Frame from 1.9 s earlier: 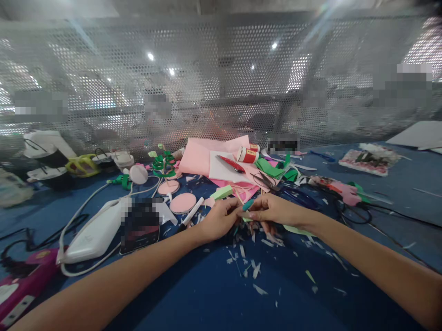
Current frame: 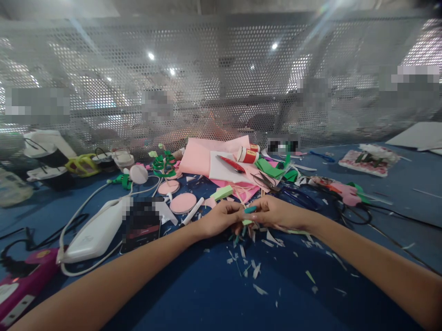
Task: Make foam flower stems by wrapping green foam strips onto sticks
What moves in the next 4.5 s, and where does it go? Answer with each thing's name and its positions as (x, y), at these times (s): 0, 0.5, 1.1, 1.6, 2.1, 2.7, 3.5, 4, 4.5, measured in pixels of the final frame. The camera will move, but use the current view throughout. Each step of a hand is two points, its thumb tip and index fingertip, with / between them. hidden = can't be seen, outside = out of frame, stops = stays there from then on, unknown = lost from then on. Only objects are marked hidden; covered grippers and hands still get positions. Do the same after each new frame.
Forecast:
light green foam strip on a thin stick: (247, 222) (245, 216) (242, 209) (249, 208) (246, 205) (247, 206) (246, 206) (248, 198) (242, 198)
left hand: (252, 214)/(244, 226) (247, 203)/(243, 223) (253, 215)/(248, 218) (250, 208)/(247, 215) (248, 205)/(246, 213) (245, 199)/(243, 210) (243, 200)/(241, 200) (236, 191)/(233, 198) (239, 198)/(235, 190)
right hand: (248, 221)/(239, 226) (245, 225)/(246, 227) (241, 207)/(249, 219) (248, 197)/(252, 218) (244, 204)/(252, 218) (247, 205)/(244, 213) (247, 206)/(243, 215) (248, 208)/(267, 217) (248, 206)/(254, 217)

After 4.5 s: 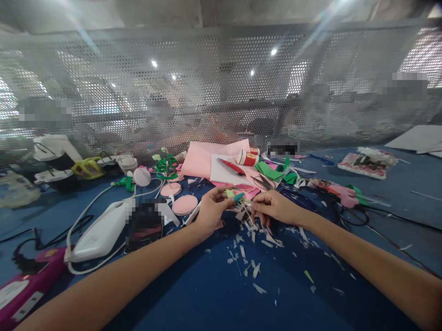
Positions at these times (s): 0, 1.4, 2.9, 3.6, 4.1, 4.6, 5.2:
light green foam strip on a thin stick: (242, 200) (249, 192) (241, 193) (233, 190) (232, 190) (229, 192) (237, 193)
left hand: (239, 199)/(235, 191) (246, 202)/(248, 197) (246, 205)/(241, 205) (240, 196)/(239, 195) (241, 197)/(238, 187) (240, 196)/(237, 190) (240, 194)/(244, 194)
right hand: (247, 207)/(253, 218) (246, 214)/(245, 217) (242, 216)/(245, 222) (240, 202)/(240, 214) (244, 199)/(242, 208) (249, 197)/(245, 208) (244, 200)/(243, 211)

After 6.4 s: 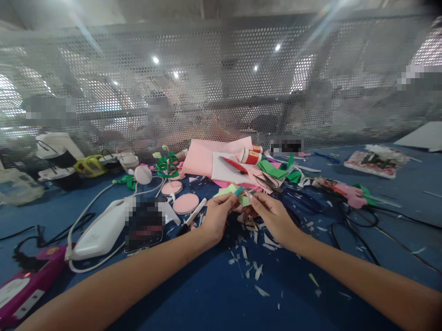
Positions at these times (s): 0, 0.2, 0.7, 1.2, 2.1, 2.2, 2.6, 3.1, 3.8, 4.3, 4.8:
light green foam strip on a thin stick: (243, 198) (244, 199) (242, 199) (235, 193) (238, 192) (237, 192) (235, 194) (236, 192) (235, 191) stops
left hand: (241, 196)/(244, 200) (240, 196)/(244, 200) (240, 195)/(244, 195) (246, 200)/(246, 195) (246, 197)/(244, 193) (246, 198)/(244, 194) (247, 201)/(247, 196) (250, 203)/(247, 202) (249, 202)/(247, 200) (242, 197)/(240, 194) (249, 203)/(244, 197)
right hand: (250, 197)/(248, 208) (249, 197)/(249, 210) (248, 200)/(248, 212) (248, 201)/(250, 216) (249, 200)/(251, 215) (249, 201)/(252, 216) (250, 201)/(250, 214) (250, 204)/(251, 216) (251, 203)/(252, 215) (262, 187)/(261, 204) (261, 190)/(258, 208)

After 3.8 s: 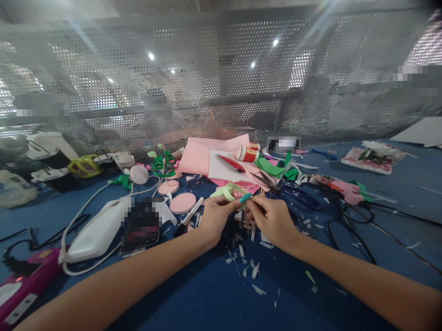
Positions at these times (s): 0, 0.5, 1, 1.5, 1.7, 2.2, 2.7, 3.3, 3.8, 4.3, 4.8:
light green foam strip on a thin stick: (231, 190) (233, 187) (233, 188) (233, 191) (234, 194) (238, 195) (237, 195) (237, 190) (248, 188) (250, 191) (242, 203)
left hand: (245, 201)/(244, 199) (238, 196)/(236, 193) (245, 202)/(240, 196) (248, 209)/(241, 187) (248, 213)/(242, 187) (240, 197)/(238, 194) (240, 201)/(237, 199) (246, 206)/(241, 203) (248, 208)/(234, 200) (244, 200)/(243, 210) (239, 196)/(240, 207)
right hand: (247, 202)/(249, 214) (258, 186)/(258, 203) (256, 189)/(254, 207) (241, 203)/(252, 217) (243, 202)/(254, 216) (249, 193)/(251, 209) (244, 203)/(246, 210) (242, 210)/(243, 207) (241, 212)/(247, 206) (243, 210)/(252, 207) (240, 201)/(242, 211)

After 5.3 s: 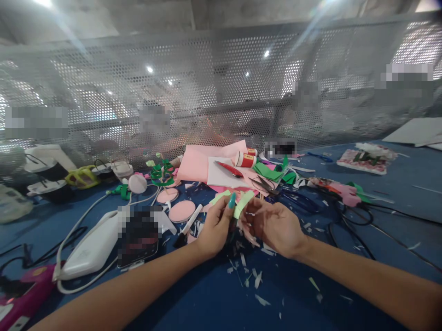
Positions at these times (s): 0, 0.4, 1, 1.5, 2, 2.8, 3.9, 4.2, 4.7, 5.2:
light green foam strip on a thin stick: (242, 204) (246, 202) (247, 207) (240, 241) (242, 212) (241, 219) (235, 256) (241, 214) stops
left hand: (236, 201)/(239, 209) (239, 203)/(242, 209) (240, 210)/(243, 217) (243, 210)/(239, 199) (236, 201)/(238, 210) (239, 205)/(239, 216) (247, 212)/(238, 217) (240, 205)/(235, 200) (235, 202)/(233, 211) (236, 202)/(232, 213)
right hand: (258, 203)/(242, 207) (248, 202)/(244, 192) (239, 217)/(244, 225) (244, 208)/(250, 218) (247, 210)/(252, 220) (245, 218)/(250, 228) (241, 225)/(251, 230) (241, 213)/(251, 226) (243, 207)/(250, 226) (241, 210)/(252, 230)

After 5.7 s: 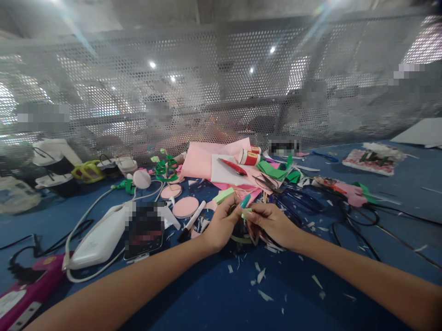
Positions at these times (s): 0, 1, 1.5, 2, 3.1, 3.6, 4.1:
light green foam strip on a thin stick: (244, 216) (248, 248) (244, 206) (249, 208) (250, 217) (251, 220) (250, 216)
left hand: (248, 203)/(244, 213) (254, 219)/(266, 220) (241, 198)/(252, 202) unknown
right hand: (243, 215)/(249, 227) (242, 226)/(255, 238) (256, 197)/(240, 207) (248, 212)/(248, 216) (250, 222)/(250, 218) (248, 224)/(243, 223) (251, 222)/(253, 221)

